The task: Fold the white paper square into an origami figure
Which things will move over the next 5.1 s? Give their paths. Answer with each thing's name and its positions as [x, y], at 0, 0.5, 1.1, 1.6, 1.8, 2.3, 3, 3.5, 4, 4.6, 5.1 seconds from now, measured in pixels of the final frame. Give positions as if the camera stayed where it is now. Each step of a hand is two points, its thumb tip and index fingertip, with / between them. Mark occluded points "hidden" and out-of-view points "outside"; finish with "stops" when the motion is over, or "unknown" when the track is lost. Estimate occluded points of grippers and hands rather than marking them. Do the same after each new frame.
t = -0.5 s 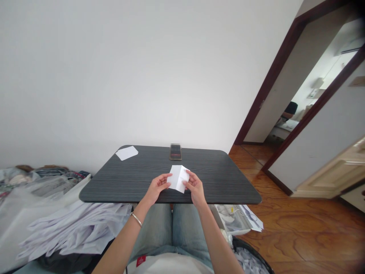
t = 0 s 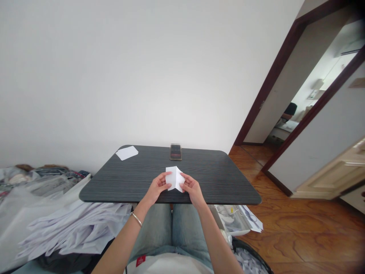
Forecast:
left hand: [172, 185]/[172, 173] [169, 180]/[168, 170] [166, 177]/[167, 172] [167, 178]/[166, 178] [166, 177]/[164, 177] [167, 178]/[165, 179] [171, 182]/[170, 181] [172, 182]/[170, 184] [161, 173]/[165, 180] [169, 180]/[171, 173] [170, 180]/[172, 181]
right hand: [181, 184]/[181, 174] [180, 186]/[180, 175] [181, 184]/[181, 176] [187, 179]/[183, 175] [186, 180]/[184, 176] [181, 183]/[181, 179] [180, 183]/[180, 180] [180, 182]/[180, 179] [184, 182]/[182, 177] [184, 179]/[183, 185] [184, 179]/[181, 184]

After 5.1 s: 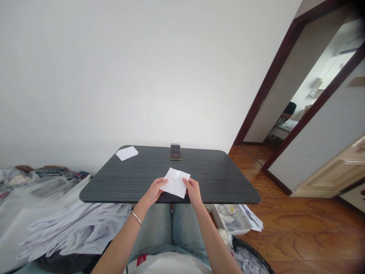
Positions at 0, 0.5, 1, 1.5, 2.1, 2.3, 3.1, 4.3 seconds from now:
left hand: [170, 180]/[172, 181] [172, 185]/[176, 181] [174, 187]/[176, 179] [170, 179]/[172, 177] stops
right hand: [183, 178]/[181, 183] [185, 178]/[182, 183] [186, 178]/[183, 179] [184, 179]/[182, 179] [183, 180]/[181, 178] [183, 180]/[182, 179] [184, 179]/[183, 179] [191, 178]/[189, 173]

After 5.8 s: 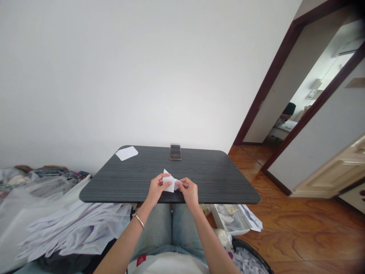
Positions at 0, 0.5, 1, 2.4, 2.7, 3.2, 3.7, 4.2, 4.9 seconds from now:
left hand: [172, 182]/[170, 176] [172, 183]/[171, 177] [172, 182]/[170, 176] [172, 180]/[164, 167] [166, 178]/[165, 167] [170, 181]/[175, 179] [175, 183]/[178, 180] [174, 182]/[178, 179] [174, 181]/[175, 182]

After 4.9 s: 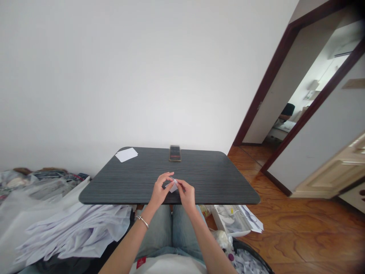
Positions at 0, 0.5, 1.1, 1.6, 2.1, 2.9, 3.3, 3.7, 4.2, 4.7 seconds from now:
left hand: [173, 182]/[174, 183] [170, 180]/[168, 178] [174, 180]/[174, 182] [172, 181]/[172, 179] [173, 182]/[171, 177] [178, 189]/[175, 182] [175, 183]/[173, 187] [173, 182]/[173, 185] [176, 183]/[175, 186] [173, 180]/[171, 185]
right hand: [179, 183]/[174, 181] [172, 186]/[174, 186] [177, 183]/[177, 184] [176, 183]/[176, 186] [176, 183]/[176, 186] [179, 180]/[180, 185] [180, 181]/[180, 185] [180, 182]/[179, 185] [178, 183]/[177, 186] [175, 185]/[174, 189]

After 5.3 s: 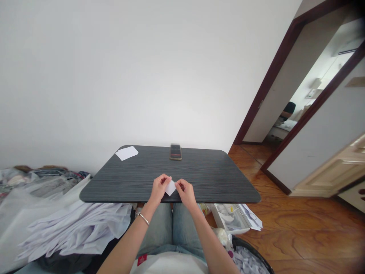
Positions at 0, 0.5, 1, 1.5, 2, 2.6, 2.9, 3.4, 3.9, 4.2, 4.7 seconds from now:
creased white origami paper: [170, 187] [172, 183] [172, 183] [175, 181] [173, 182] [175, 183] [171, 179] [167, 174] [178, 179] stops
left hand: [172, 177]/[170, 183] [171, 176]/[173, 179] [171, 177]/[166, 185] [171, 176]/[171, 184] [174, 179]/[173, 186] [177, 184]/[177, 181] [170, 175]/[173, 180] [166, 175]/[168, 176] [175, 182]/[176, 179] [172, 181]/[172, 178] [173, 182]/[173, 180]
right hand: [177, 183]/[176, 189] [181, 182]/[179, 187] [180, 182]/[179, 187] [182, 180]/[181, 185] [180, 180]/[180, 185] [181, 179]/[181, 183] [179, 181]/[178, 182] [176, 185]/[175, 186] [180, 182]/[183, 186] stops

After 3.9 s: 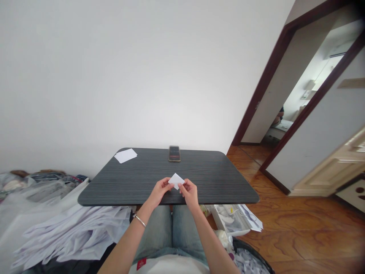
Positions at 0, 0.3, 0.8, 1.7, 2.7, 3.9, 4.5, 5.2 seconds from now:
creased white origami paper: [176, 180] [176, 182] [176, 183] [175, 187] stops

